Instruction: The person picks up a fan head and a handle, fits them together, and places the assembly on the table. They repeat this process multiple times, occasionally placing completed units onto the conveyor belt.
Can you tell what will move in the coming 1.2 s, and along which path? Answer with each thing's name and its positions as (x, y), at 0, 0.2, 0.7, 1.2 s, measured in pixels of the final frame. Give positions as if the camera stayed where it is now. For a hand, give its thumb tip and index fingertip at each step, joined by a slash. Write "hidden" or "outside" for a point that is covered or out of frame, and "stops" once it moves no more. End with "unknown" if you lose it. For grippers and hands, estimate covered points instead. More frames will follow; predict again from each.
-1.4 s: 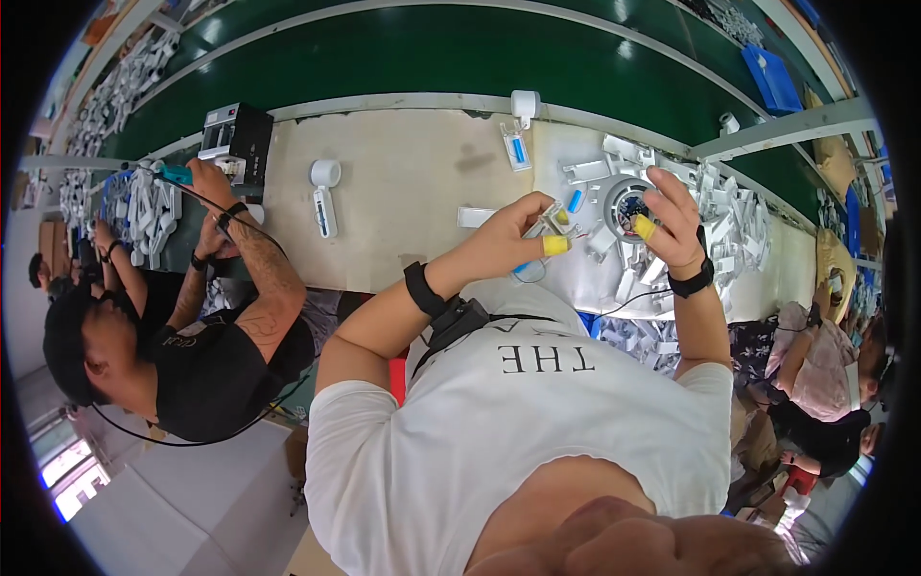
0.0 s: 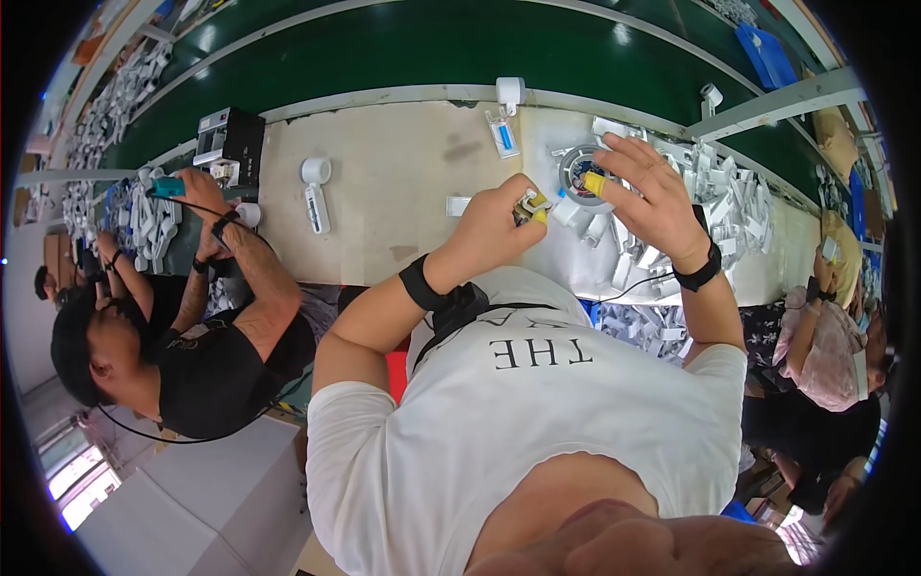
round white fan head: (584, 176) (591, 193) (572, 208) (547, 234)
white fan handle with exposed wiring: (528, 209) (524, 207) (526, 233) (511, 256)
left hand: (540, 225)/(529, 200) (534, 222)/(527, 199) (536, 252)/(529, 227) (523, 263)/(523, 263)
right hand: (624, 191)/(606, 181) (613, 215)/(595, 170) (577, 214)/(555, 184) (552, 222)/(535, 211)

